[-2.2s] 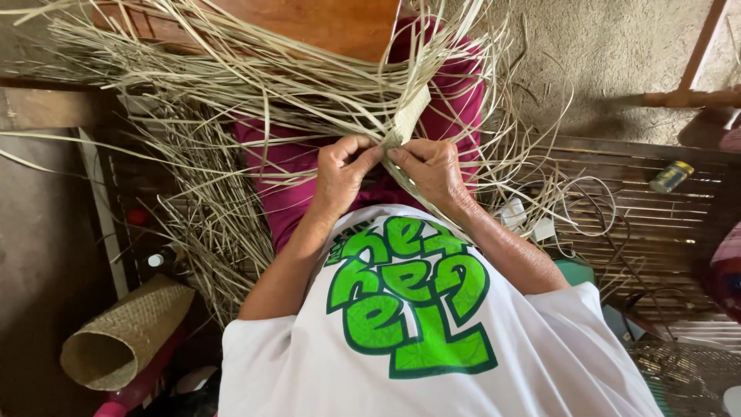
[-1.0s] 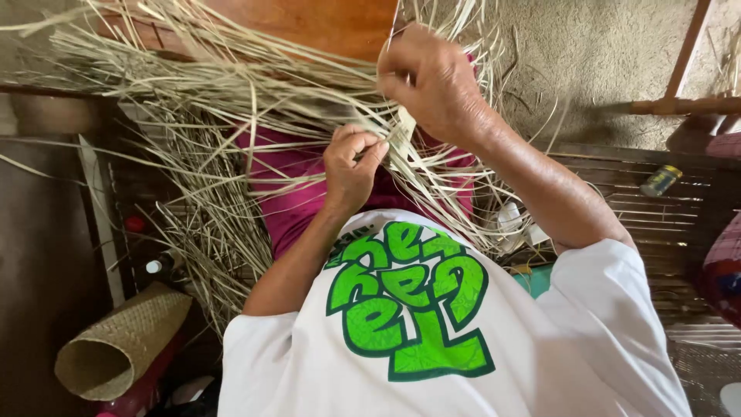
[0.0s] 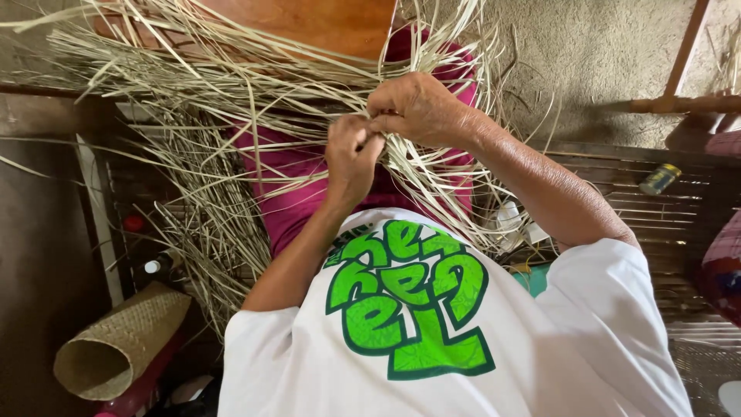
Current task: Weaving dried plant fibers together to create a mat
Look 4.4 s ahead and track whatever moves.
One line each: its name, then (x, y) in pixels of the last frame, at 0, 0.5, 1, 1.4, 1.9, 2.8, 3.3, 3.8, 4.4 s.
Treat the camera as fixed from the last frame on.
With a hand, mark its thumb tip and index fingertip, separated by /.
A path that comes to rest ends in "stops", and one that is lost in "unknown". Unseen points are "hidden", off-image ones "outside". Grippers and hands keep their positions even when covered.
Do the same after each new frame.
left hand: (378, 138)/(376, 137) (384, 129)/(381, 137) (389, 136)/(390, 138) (392, 135)/(389, 130) (391, 137)/(387, 146) (395, 133)/(398, 134) (398, 139)/(396, 142) (400, 133)/(400, 137) (406, 150)/(388, 163)
right hand: (373, 121)/(383, 126) (378, 152)/(385, 153) (404, 155)/(413, 170) (412, 151)/(404, 155) (383, 114)/(370, 106) (418, 160)/(424, 161) (419, 157)/(414, 157) (406, 121)/(387, 118) (394, 110)/(398, 117)

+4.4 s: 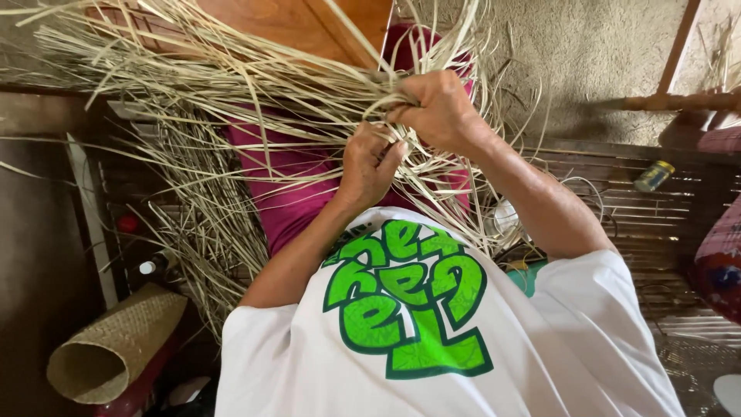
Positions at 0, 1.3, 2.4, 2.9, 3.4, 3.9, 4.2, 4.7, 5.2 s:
partly woven straw mat with long loose strands: (401, 130) (403, 127) (394, 123) (399, 123) (388, 146) (389, 125) (392, 123) (398, 128) (398, 121)
left hand: (402, 149)/(385, 163) (405, 151)/(400, 152) (377, 136)/(375, 145) (394, 135)/(386, 131) (299, 42)/(300, 61) (297, 128)/(249, 96) (354, 141)/(346, 135) (398, 155)/(392, 150) (387, 130)/(377, 127)
right hand: (390, 109)/(395, 116) (413, 134)/(405, 134) (402, 174)/(402, 174) (383, 182)/(394, 147) (413, 179)/(417, 191) (401, 166)/(416, 183) (384, 164)/(400, 185) (371, 187)/(372, 182) (400, 167)/(407, 156)

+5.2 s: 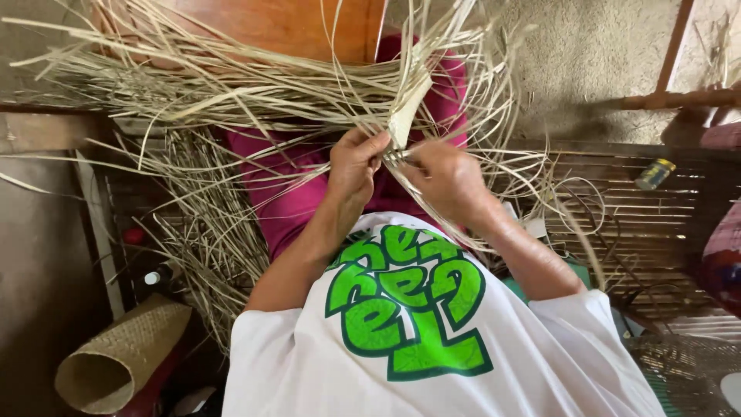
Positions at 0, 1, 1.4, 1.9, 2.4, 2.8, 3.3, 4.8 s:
left hand: (390, 134)/(380, 131) (403, 128)/(388, 139) (369, 101)/(365, 110) (370, 162)/(363, 161) (384, 151)/(378, 151) (381, 154)/(380, 155) (380, 150)/(379, 152) (388, 131)/(385, 128)
right hand: (402, 170)/(410, 159) (374, 158)/(386, 149) (394, 159)/(409, 176) (396, 151)/(408, 176) (391, 151)/(404, 177) (402, 150)/(415, 148) (373, 126)/(367, 121) (415, 151)/(407, 146)

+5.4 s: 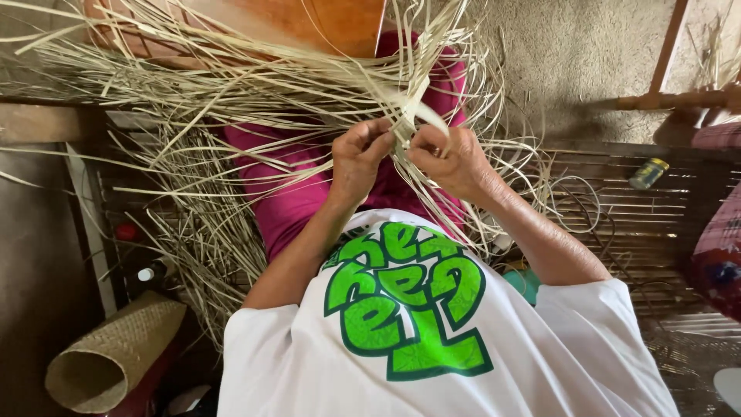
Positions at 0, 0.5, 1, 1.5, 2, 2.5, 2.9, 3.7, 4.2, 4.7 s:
left hand: (397, 137)/(392, 125) (396, 134)/(389, 131) (391, 130)/(390, 146) (403, 134)/(405, 138) (400, 136)/(400, 134) (401, 134)/(401, 134) (403, 138)/(396, 140) (400, 137)/(401, 138) (400, 141)/(398, 138) (395, 134)/(397, 147)
right hand: (419, 152)/(417, 157) (395, 118)/(373, 100) (408, 155)/(405, 159) (421, 143)/(426, 150) (426, 144)/(430, 153) (422, 158)/(420, 156) (406, 119)/(383, 114) (413, 153)/(423, 152) (414, 156)/(412, 161) (403, 136)/(394, 125)

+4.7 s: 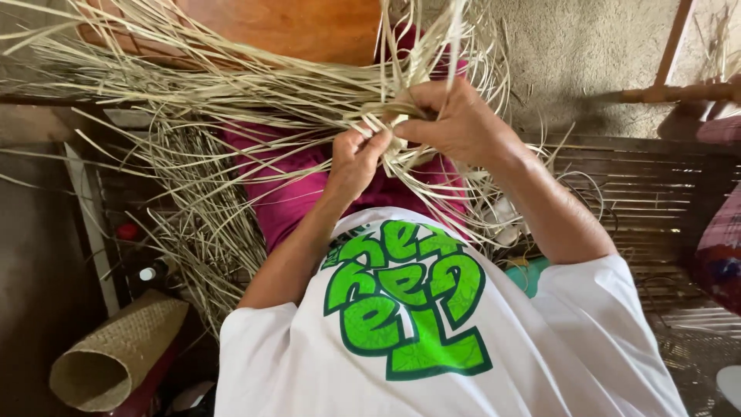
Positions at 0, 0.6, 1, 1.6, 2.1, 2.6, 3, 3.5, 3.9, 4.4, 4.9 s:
partly woven straw mat with long loose strands: (398, 125) (395, 128) (396, 113) (406, 111) (396, 130) (398, 121) (399, 122) (402, 110) (400, 114) (399, 118) (395, 122)
left hand: (394, 131)/(395, 144) (382, 136)/(379, 132) (380, 128)/(385, 133) (397, 130)/(392, 132) (292, 38)/(292, 72) (356, 131)/(353, 136) (383, 134)/(377, 137) (384, 132)/(372, 131) (380, 127)/(372, 126) (358, 141)/(360, 156) (369, 140)/(357, 139)
right hand: (401, 134)/(392, 122) (384, 108)/(395, 117) (401, 144)/(410, 132) (384, 168)/(392, 131) (415, 167)/(419, 177) (412, 166)/(417, 173) (405, 166)/(411, 171) (389, 138)/(378, 124) (362, 162)/(359, 162) (385, 152)/(409, 163) (384, 152)/(409, 172)

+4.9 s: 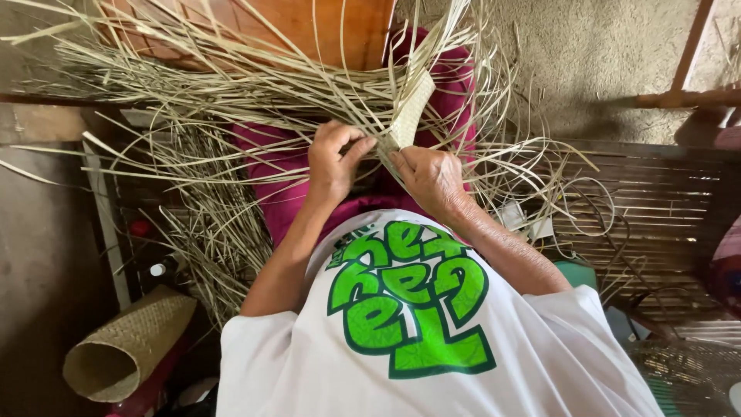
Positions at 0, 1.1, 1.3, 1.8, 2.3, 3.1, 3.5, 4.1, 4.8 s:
left hand: (375, 142)/(363, 141) (382, 152)/(385, 146) (386, 151)/(390, 141) (382, 141)/(381, 142) (384, 143)/(380, 138) (399, 144)/(396, 142) (399, 143)/(393, 145) (392, 134)/(397, 139) (405, 143)/(397, 155)
right hand: (389, 155)/(414, 175) (368, 130)/(365, 130) (380, 140)/(380, 138) (382, 127)/(378, 122) (382, 156)/(381, 153) (412, 149)/(408, 149) (396, 122)/(385, 119) (409, 159)/(401, 153) (423, 162)/(439, 180)

